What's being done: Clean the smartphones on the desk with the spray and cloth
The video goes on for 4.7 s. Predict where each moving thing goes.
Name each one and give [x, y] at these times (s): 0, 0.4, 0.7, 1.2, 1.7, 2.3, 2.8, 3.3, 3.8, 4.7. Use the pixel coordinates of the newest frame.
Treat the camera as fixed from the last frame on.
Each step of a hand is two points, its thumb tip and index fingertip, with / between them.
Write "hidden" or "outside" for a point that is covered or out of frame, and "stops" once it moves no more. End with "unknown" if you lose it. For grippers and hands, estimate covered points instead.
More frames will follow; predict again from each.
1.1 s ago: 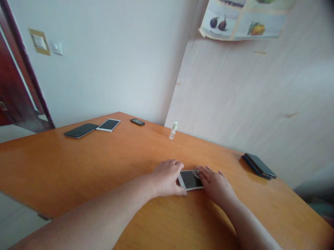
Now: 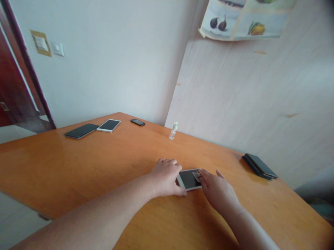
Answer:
white smartphone: [190, 179] [191, 178] [191, 177] [191, 178] [191, 177] [192, 177] [197, 173] [196, 173] [195, 174] [192, 178]
small gray cleaning cloth: [197, 176] [198, 176] [199, 176] [202, 176] [201, 177] [200, 167] [180, 181] [180, 178] [180, 178] [202, 178]
left hand: [188, 197]/[180, 176] [187, 195]/[179, 177] [187, 194]/[180, 176] [187, 195]/[179, 176] [186, 194]/[179, 176] [185, 192]/[180, 176] [184, 189]/[182, 171] [185, 189]/[182, 170] stops

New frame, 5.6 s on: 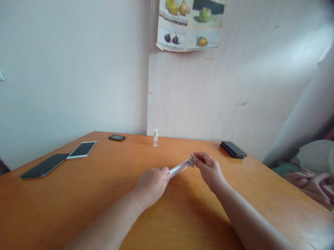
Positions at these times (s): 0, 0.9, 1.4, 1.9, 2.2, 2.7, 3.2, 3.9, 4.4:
white smartphone: [178, 169] [178, 173] [179, 173] [182, 173] [191, 166] [192, 167] [177, 175] [192, 167] [194, 165]
small gray cleaning cloth: [192, 160] [183, 169] [186, 169] [192, 165] [175, 175] hidden hidden [174, 177] [177, 176]
left hand: [170, 175]/[165, 181] [172, 179]/[168, 184] [171, 180]/[169, 185] [172, 179]/[169, 184] [172, 180]/[170, 184] stops
right hand: [193, 158]/[193, 156] [185, 167]/[179, 169] [187, 163]/[185, 170] [194, 159]/[192, 166] [180, 169]/[179, 176] [178, 171]/[178, 178] [183, 168]/[182, 175] [178, 173]/[177, 180] [182, 169]/[180, 176]

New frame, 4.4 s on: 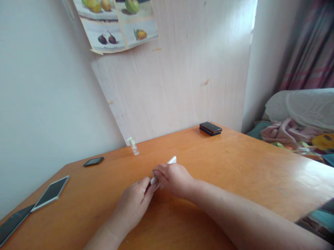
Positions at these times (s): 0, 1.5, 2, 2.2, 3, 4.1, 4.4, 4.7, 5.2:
white smartphone: [171, 162] [162, 174] [155, 171] [154, 171] [151, 171] [150, 178] [156, 172] [151, 178] [151, 178]
small gray cleaning cloth: [155, 181] [172, 160] [165, 157] [165, 155] [155, 169] [150, 179] [161, 167] [151, 179] [152, 177]
left hand: [154, 186]/[153, 192] [153, 185]/[151, 191] [149, 181]/[147, 187] [149, 182]/[147, 188] [148, 180]/[152, 179] [148, 182]/[152, 187] [150, 182]/[154, 179] [149, 183]/[153, 187] [150, 183]/[153, 185]
right hand: [158, 171]/[160, 178] [174, 152]/[174, 161] [167, 150]/[167, 158] [164, 154]/[165, 159] [157, 166]/[153, 172] [155, 173]/[152, 177] [163, 161]/[164, 169] [154, 172]/[156, 180] [156, 170]/[156, 177]

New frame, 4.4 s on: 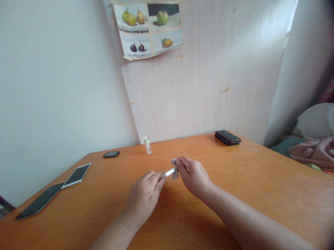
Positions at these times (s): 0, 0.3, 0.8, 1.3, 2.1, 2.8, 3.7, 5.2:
white smartphone: [169, 172] [164, 177] [164, 178] [163, 178] [165, 172] [169, 174] [175, 175] [180, 171]
small gray cleaning cloth: [175, 169] [164, 178] [165, 177] [164, 178] [172, 163] [172, 167] [188, 160] [165, 181]
left hand: [163, 181]/[167, 179] [162, 182]/[165, 187] [163, 182]/[165, 185] [163, 182]/[165, 186] [161, 175]/[163, 168] [162, 179]/[163, 174] [167, 185]/[165, 192] [167, 183]/[168, 191]
right hand: [177, 162]/[177, 171] [169, 172]/[170, 180] [170, 170]/[169, 178] [168, 173]/[168, 179] [173, 164]/[170, 169] [177, 171]/[171, 168] [188, 159]/[188, 160] [169, 180]/[168, 183]

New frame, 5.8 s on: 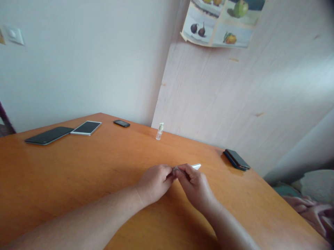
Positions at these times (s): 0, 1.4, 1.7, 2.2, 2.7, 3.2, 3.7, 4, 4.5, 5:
white smartphone: [194, 167] [179, 176] [178, 178] [179, 179] [179, 178] [179, 179] [179, 179] [176, 175] stops
small gray cleaning cloth: [175, 170] [187, 169] [187, 169] [186, 169] [191, 168] [186, 170] [189, 173] [170, 183] [175, 189] [177, 182]
left hand: [176, 175]/[171, 182] [171, 175]/[170, 176] [174, 181]/[169, 175] [172, 193]/[170, 172] [172, 193]/[170, 171] [172, 193]/[170, 171] [174, 194]/[169, 175] [174, 192]/[168, 177] stops
right hand: [180, 171]/[176, 174] [189, 167]/[186, 169] [189, 166]/[189, 166] [187, 170]/[185, 173] [190, 168]/[188, 170] [187, 169]/[185, 171] [191, 173]/[190, 176] [179, 184]/[176, 187] [183, 189]/[182, 190] [185, 183]/[182, 184]

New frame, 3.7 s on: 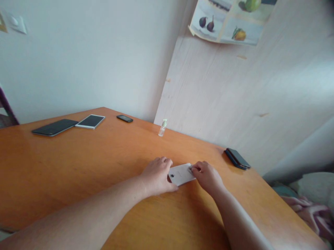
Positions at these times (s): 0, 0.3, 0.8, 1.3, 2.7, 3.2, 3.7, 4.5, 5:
small gray cleaning cloth: [191, 169] [172, 178] [178, 184] [179, 177] [184, 165] [186, 166] [188, 164] [173, 172] [176, 169]
left hand: [176, 188]/[172, 170] [176, 187]/[171, 172] [176, 187]/[171, 172] [174, 186]/[171, 173] [174, 185]/[172, 163] [174, 185]/[173, 164] [174, 182]/[172, 166] stops
right hand: [193, 169]/[191, 173] [181, 179]/[179, 182] [185, 184]/[184, 185] [187, 179]/[185, 180] [183, 170]/[179, 166] [185, 170]/[183, 165] [186, 169]/[182, 166] [180, 179]/[171, 174] [181, 178]/[175, 170]

